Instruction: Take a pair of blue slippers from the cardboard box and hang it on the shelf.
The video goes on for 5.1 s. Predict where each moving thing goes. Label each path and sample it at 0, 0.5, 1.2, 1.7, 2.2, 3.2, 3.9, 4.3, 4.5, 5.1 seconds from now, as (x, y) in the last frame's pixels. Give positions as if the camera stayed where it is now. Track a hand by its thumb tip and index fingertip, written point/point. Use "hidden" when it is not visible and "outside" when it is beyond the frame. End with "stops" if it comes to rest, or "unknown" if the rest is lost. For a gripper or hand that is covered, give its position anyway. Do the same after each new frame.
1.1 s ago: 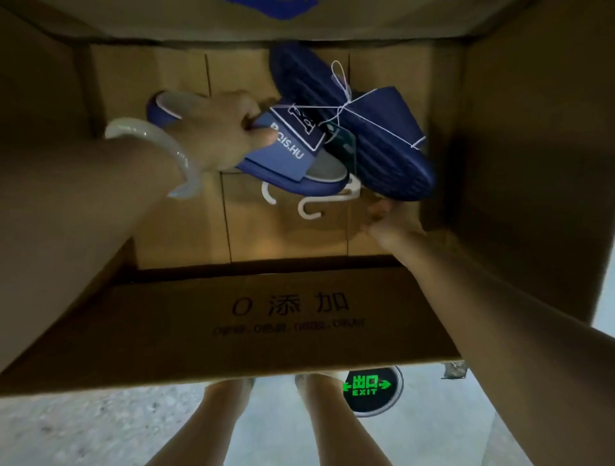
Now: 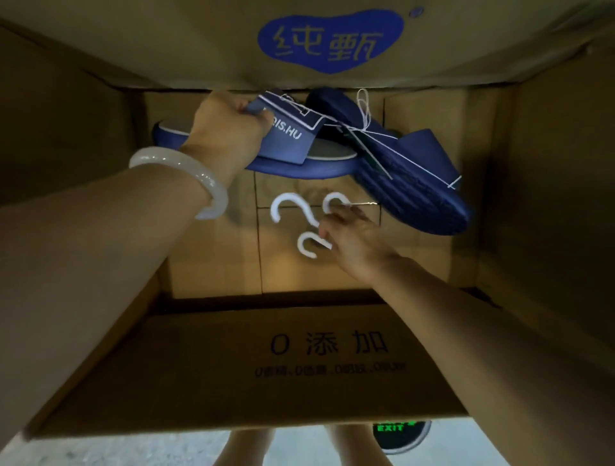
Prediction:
pair of navy blue slippers: (332, 149) (357, 207) (311, 202) (338, 207) (334, 204) (319, 186) (312, 183) (319, 182) (317, 185) (318, 206)
white plastic shoe hanger: (315, 223) (468, 197) (421, 230) (385, 206) (387, 191) (341, 203) (302, 164) (310, 164) (310, 163) (312, 198)
left hand: (267, 106)/(267, 124) (356, 227)/(341, 220) (313, 251)/(320, 244) (329, 221)/(328, 157) (332, 213)/(328, 185) (295, 244)/(310, 246) (280, 236)/(272, 171) (274, 121)/(267, 119) (271, 106)/(272, 112) (291, 153)/(279, 164)
right hand: (330, 240)/(321, 225) (437, 179)/(445, 189) (392, 233)/(397, 230) (390, 216)/(397, 199) (346, 224)/(359, 224) (349, 237)/(341, 239) (329, 184)/(331, 184) (351, 187)/(342, 181) (350, 158)/(344, 109) (391, 190)/(342, 129)

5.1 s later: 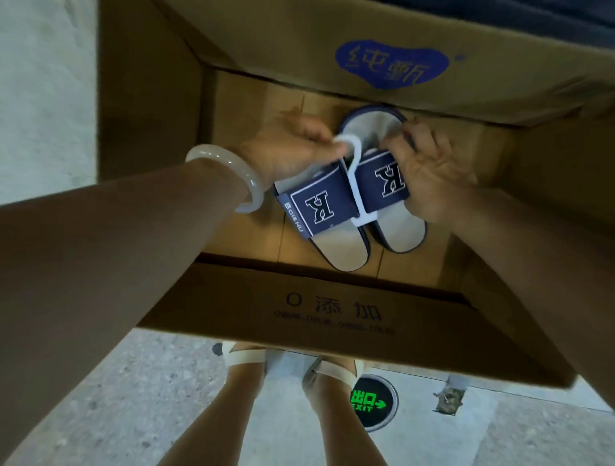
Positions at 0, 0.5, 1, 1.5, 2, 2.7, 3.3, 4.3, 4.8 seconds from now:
pair of navy blue slippers: (354, 192) (406, 160) hidden hidden hidden hidden hidden hidden hidden
white plastic shoe hanger: (355, 183) (433, 115) hidden hidden hidden hidden hidden hidden hidden
left hand: (347, 145)/(338, 150) outside unknown
right hand: (411, 193)/(383, 137) (559, 213)/(553, 19) unknown

